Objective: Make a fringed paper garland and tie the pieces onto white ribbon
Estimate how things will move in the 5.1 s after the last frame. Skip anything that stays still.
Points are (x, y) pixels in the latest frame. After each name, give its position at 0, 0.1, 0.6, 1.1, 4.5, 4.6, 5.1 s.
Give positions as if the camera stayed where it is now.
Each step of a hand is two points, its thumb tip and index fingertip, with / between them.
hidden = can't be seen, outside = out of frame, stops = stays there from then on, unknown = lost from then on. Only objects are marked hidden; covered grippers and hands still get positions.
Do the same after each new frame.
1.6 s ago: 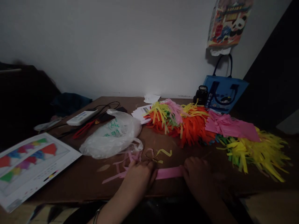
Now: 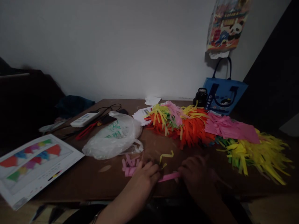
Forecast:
pink fringed paper tassel: (169, 177) (166, 178) (163, 177) (168, 177) (168, 187) (168, 189) (168, 192)
left hand: (156, 180)/(161, 180) (158, 182)/(162, 183) (160, 179)/(162, 183) (154, 176)/(158, 178) (163, 194)/(163, 184) (165, 196)/(164, 185) (168, 194)/(168, 193)
right hand: (178, 171)/(179, 175) (171, 176)/(173, 182) (165, 174)/(168, 180) (183, 169)/(183, 174) unknown

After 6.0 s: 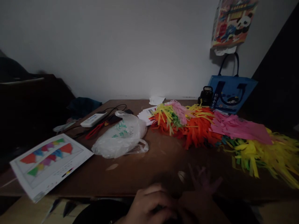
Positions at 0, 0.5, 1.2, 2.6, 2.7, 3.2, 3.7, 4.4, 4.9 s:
pink fringed paper tassel: (201, 184) (198, 186) (197, 187) (174, 201) (174, 202) (172, 201) (173, 204) (174, 204) (201, 187)
left hand: (177, 209)/(177, 215) (178, 212)/(176, 212) (175, 213)/(178, 213) (172, 202)/(171, 208) (172, 203)/(172, 210) (170, 200)/(170, 208) (170, 203)/(171, 212) (168, 203)/(173, 210) (166, 205)/(172, 210)
right hand: (200, 174)/(189, 178) (188, 183)/(179, 182) (175, 190)/(170, 189) (182, 206)/(176, 203) (182, 207)/(174, 202) (182, 208)/(174, 203) (180, 212)/(171, 207) (176, 205)/(175, 207) (175, 203)/(174, 209)

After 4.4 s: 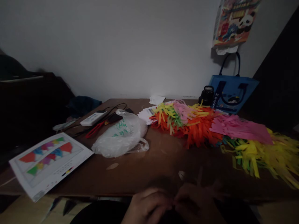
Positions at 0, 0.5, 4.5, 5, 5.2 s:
pink fringed paper tassel: (175, 204) (202, 187) hidden hidden hidden
smartphone with red lanyard: (114, 118) (114, 118) (99, 94) (119, 115) (153, 132)
left hand: (169, 203)/(174, 210) (167, 205)/(173, 210) (109, 100)/(96, 91) (131, 136)/(128, 110) (159, 153)/(150, 125)

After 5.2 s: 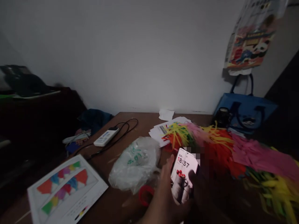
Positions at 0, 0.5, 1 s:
smartphone with red lanyard: (184, 175) (187, 186) (188, 186)
left hand: (188, 197)/(172, 157) (183, 192)/(170, 168) (187, 192)/(171, 168)

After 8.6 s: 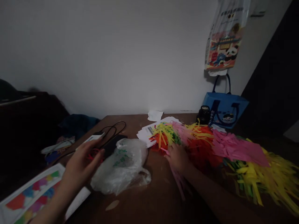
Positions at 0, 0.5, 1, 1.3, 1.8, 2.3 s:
pink fringed paper tassel: (177, 167) (184, 142) (186, 138) stops
left hand: (103, 151)/(102, 140) (108, 208)/(112, 189) (120, 190)/(121, 167) (117, 200)/(123, 179) (124, 200)/(119, 191) (102, 187)/(107, 192)
right hand: (168, 154)/(168, 151) (177, 128)/(179, 125) (146, 163)/(144, 150) (128, 163)/(128, 161) (136, 155)/(137, 151) (136, 152)/(135, 149)

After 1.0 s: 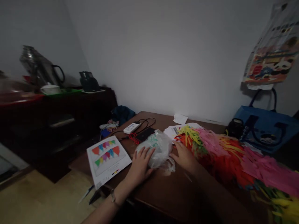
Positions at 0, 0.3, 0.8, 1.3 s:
left hand: (151, 166)/(154, 149) (149, 172)/(154, 159) (154, 173)/(151, 166) (143, 157)/(144, 163)
right hand: (173, 153)/(172, 142) (158, 149)/(158, 147) (163, 145)/(164, 143) (165, 142)/(164, 140)

